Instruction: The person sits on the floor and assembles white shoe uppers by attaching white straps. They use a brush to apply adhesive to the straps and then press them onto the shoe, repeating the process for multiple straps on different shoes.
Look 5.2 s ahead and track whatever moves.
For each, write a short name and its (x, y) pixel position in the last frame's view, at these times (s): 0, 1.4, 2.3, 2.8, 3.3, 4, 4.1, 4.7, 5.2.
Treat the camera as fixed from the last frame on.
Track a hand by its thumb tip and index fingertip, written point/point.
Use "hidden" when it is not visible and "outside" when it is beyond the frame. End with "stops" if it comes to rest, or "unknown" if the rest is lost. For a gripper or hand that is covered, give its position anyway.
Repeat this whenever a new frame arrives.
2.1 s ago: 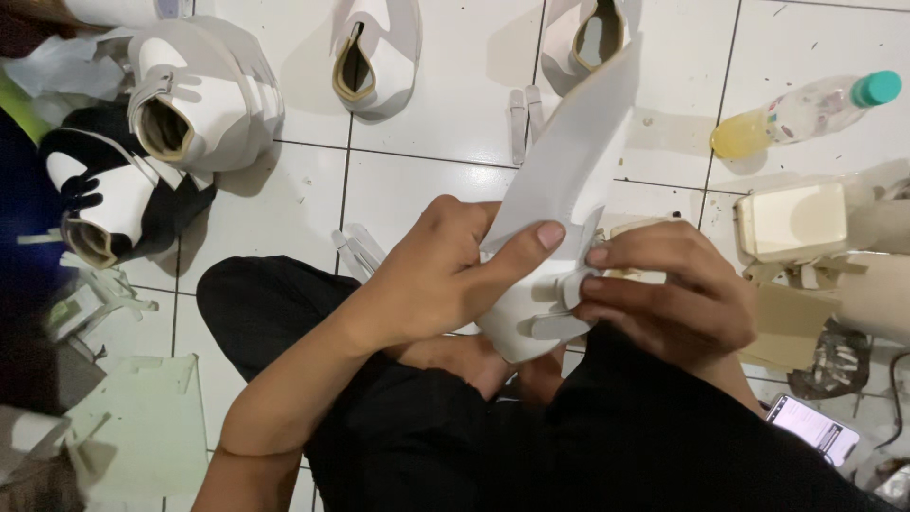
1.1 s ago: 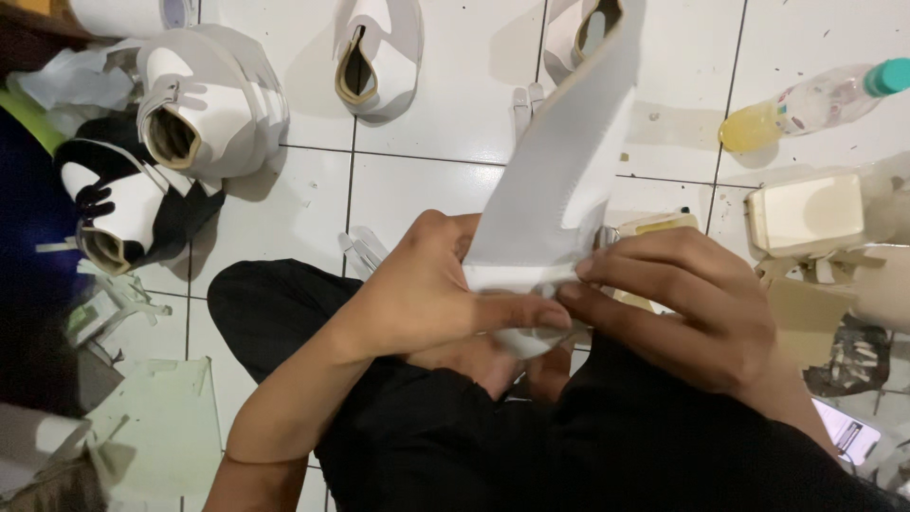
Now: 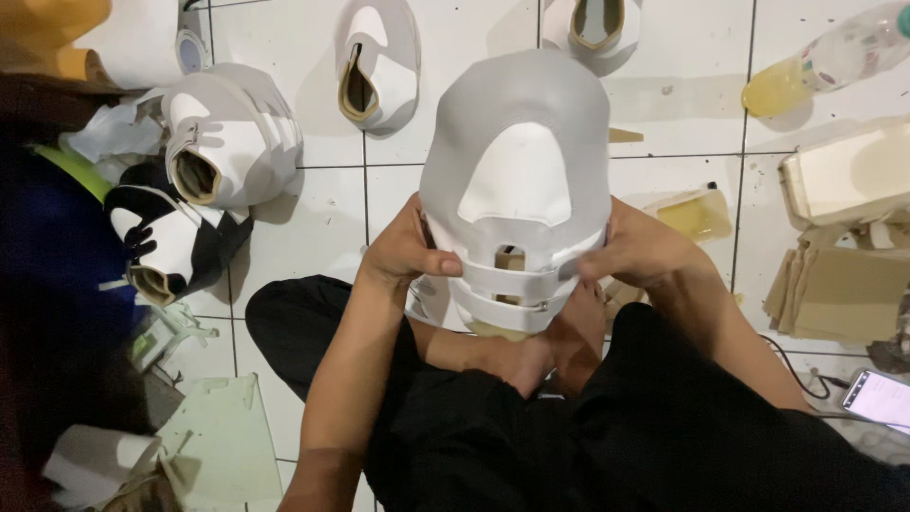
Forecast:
white and grey shoe upper: (516, 192) (502, 204) (554, 196) (536, 223) (492, 200) (211, 151) (236, 121) outside outside
white buckle strap: (510, 101) (510, 101) (510, 101) (510, 101) (510, 101) (510, 101) (510, 101) (510, 101) (546, 123)
left hand: (469, 285)/(485, 205) (460, 293)/(477, 207) (499, 299)/(510, 240) (476, 243)/(512, 203) (466, 277)/(447, 248) (168, 175)/(139, 165) (195, 140)/(178, 133) (483, 50)/outside (523, 112)/(502, 100)
right hand: (571, 296)/(533, 226) (544, 307)/(531, 250) (615, 271)/(589, 211) (628, 212)/(566, 215) (528, 176)/(489, 189) (511, 219)/(474, 230) (510, 224)/(475, 234) (539, 233)/(519, 242) (552, 234)/(531, 234)

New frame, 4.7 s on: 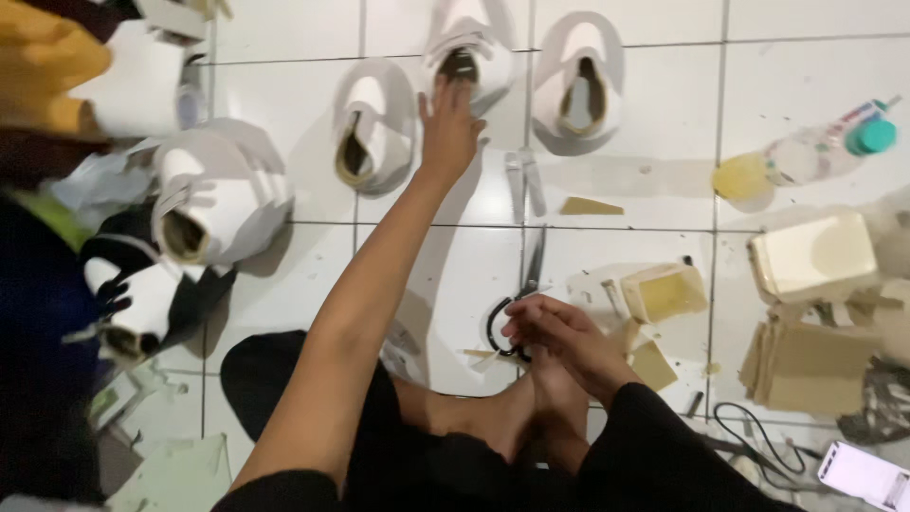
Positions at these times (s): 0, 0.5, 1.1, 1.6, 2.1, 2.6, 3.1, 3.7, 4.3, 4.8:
white and grey shoe upper: (577, 82) (577, 82) (577, 82) (577, 82) (577, 82) (577, 82) (577, 82) (604, 104) (497, 249) (508, 254)
white buckle strap: (515, 185) (545, 210) (588, 245) (619, 242) (675, 245) (685, 228) (717, 245) (754, 288) (593, 363) (581, 372)
left hand: (482, 129)/(471, 83) (515, 183)/(496, 170) (581, 254)/(578, 236) (624, 267)/(627, 254) (680, 279)/(668, 280) (710, 258)/(690, 267) (703, 245)/(639, 191) (583, 88)/(602, 76) (526, 152)/(579, 148) (505, 246)/(515, 233)
right hand: (533, 317)/(513, 323) (544, 316)/(524, 313) (572, 269)/(582, 227) (640, 264)/(636, 238) (673, 257)/(668, 223) (708, 246)/(701, 263) (737, 245)/(724, 228) (736, 301)/(751, 289) (567, 395)/(570, 375) (562, 393)/(568, 375)

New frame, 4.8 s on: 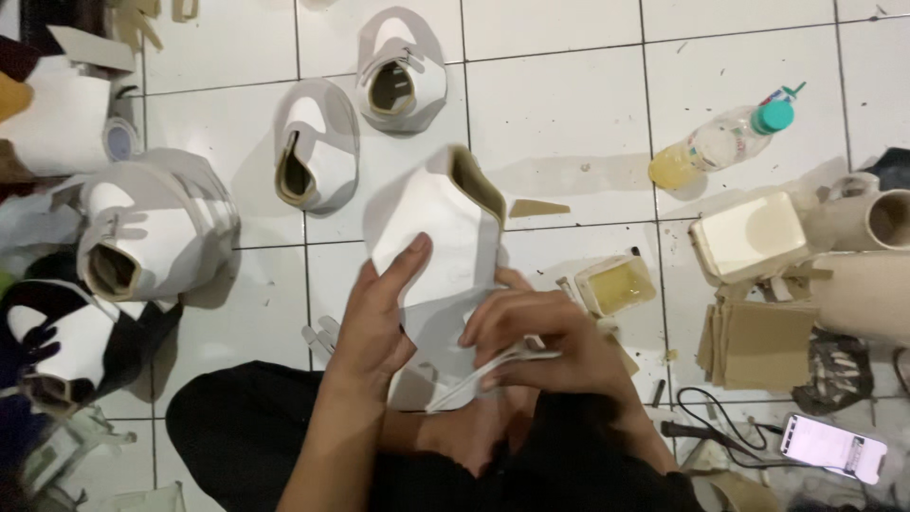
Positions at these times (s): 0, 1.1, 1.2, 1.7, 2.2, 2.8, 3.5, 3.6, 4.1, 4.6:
white and grey shoe upper: (438, 263) (475, 296) (475, 300) (479, 297) (475, 304) (479, 303) (479, 276) (506, 236) (525, 235) (521, 220)
white buckle strap: (491, 370) (595, 331) (598, 333) (596, 333) (572, 314) (552, 311) (519, 334) (529, 306) (533, 313) (549, 318)
left hand: (419, 254)/(434, 241) (508, 355)/(489, 325) (511, 359)/(488, 331) (511, 353)/(485, 303) (498, 323)/(478, 267) (478, 332)/(469, 272) (405, 302)/(448, 247) (414, 275)/(376, 213) (500, 275)/(495, 293) (521, 313)/(501, 277)
right hand: (475, 394)/(478, 375) (588, 344)/(628, 331) (588, 345)/(629, 333) (583, 345)/(627, 337) (568, 318)/(600, 329) (570, 317)/(586, 316) (544, 345)/(550, 322) (545, 319)/(551, 299) (532, 319)/(542, 299) (528, 317)/(553, 310)

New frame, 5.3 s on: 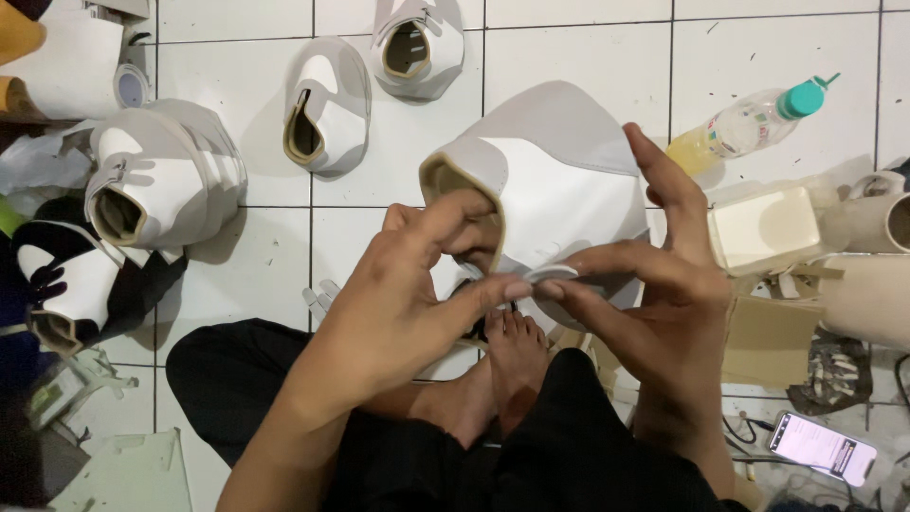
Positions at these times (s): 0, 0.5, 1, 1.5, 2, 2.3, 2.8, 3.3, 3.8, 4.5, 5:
white and grey shoe upper: (540, 199) (537, 215) (535, 232) (550, 249) (553, 264) (554, 271) (554, 271) (547, 269) (532, 266) (502, 290) (472, 292)
white buckle strap: (546, 274) (529, 280) (517, 294) (520, 299) (519, 313) (516, 315) (516, 315) (502, 299) (497, 280) (484, 279) (481, 249)
left hand: (530, 296)/(508, 237) (531, 305)/(519, 219) (514, 312)/(522, 239) (514, 318)/(535, 210) (513, 336)/(539, 251) (520, 344)/(535, 263) (523, 342)/(536, 268) (526, 318)/(530, 246) (522, 294)/(528, 231) (498, 295)/(467, 305) (398, 226)/(464, 225)
right hand: (544, 286)/(565, 272) (546, 285)/(563, 285) (555, 302)/(569, 290) (558, 304)/(578, 304) (563, 327)/(579, 324) (562, 329)/(579, 327) (562, 331)/(575, 327) (554, 318)/(590, 317) (531, 290)/(537, 238) (528, 299)/(519, 236) (542, 263)/(509, 232)

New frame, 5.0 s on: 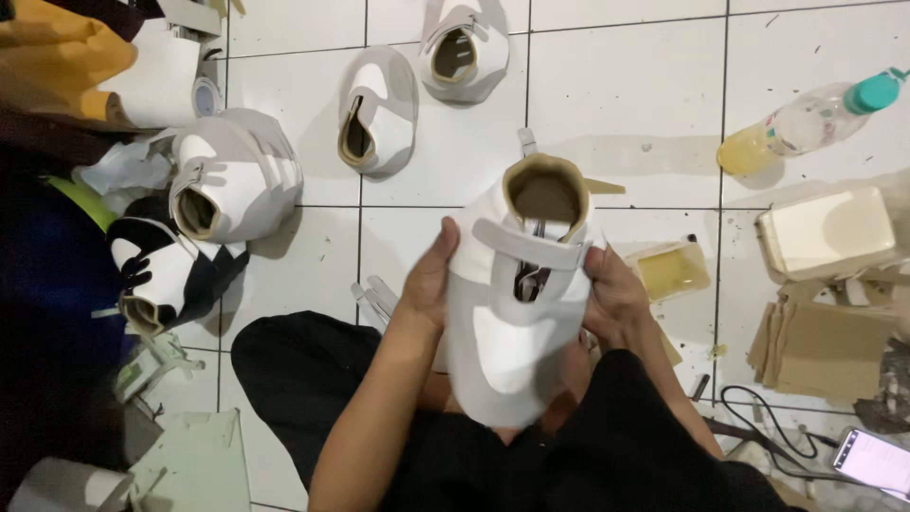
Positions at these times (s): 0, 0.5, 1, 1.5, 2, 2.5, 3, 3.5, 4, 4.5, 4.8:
white and grey shoe upper: (519, 287) (516, 294) (438, 295) (432, 228) (409, 294) (395, 278) (445, 257) (469, 257) (471, 271) (471, 279) (473, 285)
white buckle strap: (529, 246) (541, 261) (434, 248) (457, 174) (408, 231) (378, 223) (445, 204) (499, 221) (526, 259) (526, 268) (514, 270)
white buckle strap: (528, 141) (528, 141) (528, 141) (528, 141) (505, 146) (510, 163) (548, 231) (552, 274) (546, 288) (518, 292) (506, 293)
left hand: (450, 222)/(511, 222) (502, 265)/(507, 238) (354, 280)/(426, 270) (373, 274)/(407, 243) (355, 296)/(371, 257) (360, 262)/(386, 232) (412, 246)/(433, 226) (439, 268)/(461, 254) (462, 294)/(488, 284) (501, 330)/(479, 273) (484, 332)/(461, 275)
right hand: (591, 260)/(556, 229) (591, 241)/(544, 224) (497, 265)/(461, 264) (507, 219)/(477, 211) (507, 165)/(520, 166) (531, 159)/(536, 169) (568, 243)/(566, 187) (568, 294)/(583, 269) (560, 312)/(588, 289) (551, 313)/(584, 293) (567, 306)/(581, 300)

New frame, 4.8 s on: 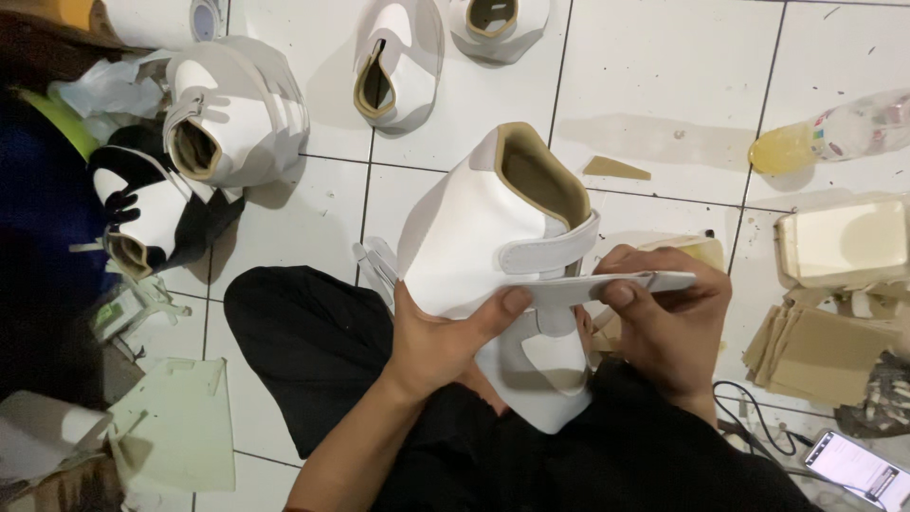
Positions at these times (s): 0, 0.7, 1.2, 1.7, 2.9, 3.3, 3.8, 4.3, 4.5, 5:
white and grey shoe upper: (505, 263) (516, 263) (517, 260) (601, 242) (602, 208) (622, 227) (641, 219) (598, 223) (593, 231) (600, 243)
white buckle strap: (552, 252) (480, 277) (468, 283) (554, 239) (562, 225) (573, 231) (576, 235) (557, 239) stops
white buckle strap: (597, 286) (533, 296) (534, 309) (597, 291) (573, 272) (589, 286) (603, 292) (567, 281) (563, 277) (575, 283)
left hand: (514, 314)/(493, 251) (410, 266)/(440, 270) (411, 249)/(436, 274) (532, 277)/(513, 250) (564, 295)/(552, 291) (571, 315)/(527, 298) (578, 283)/(562, 200) (588, 319)/(548, 186) (584, 304)/(553, 198) (580, 293)/(570, 224)
right hand: (606, 295)/(618, 290) (580, 301)/(589, 291) (568, 318)/(575, 299) (617, 304)/(631, 291) (611, 285)/(628, 278) (606, 293)/(626, 290) (605, 303)/(625, 292) (596, 294)/(610, 280) (600, 291)/(617, 272) (608, 295)/(632, 282)

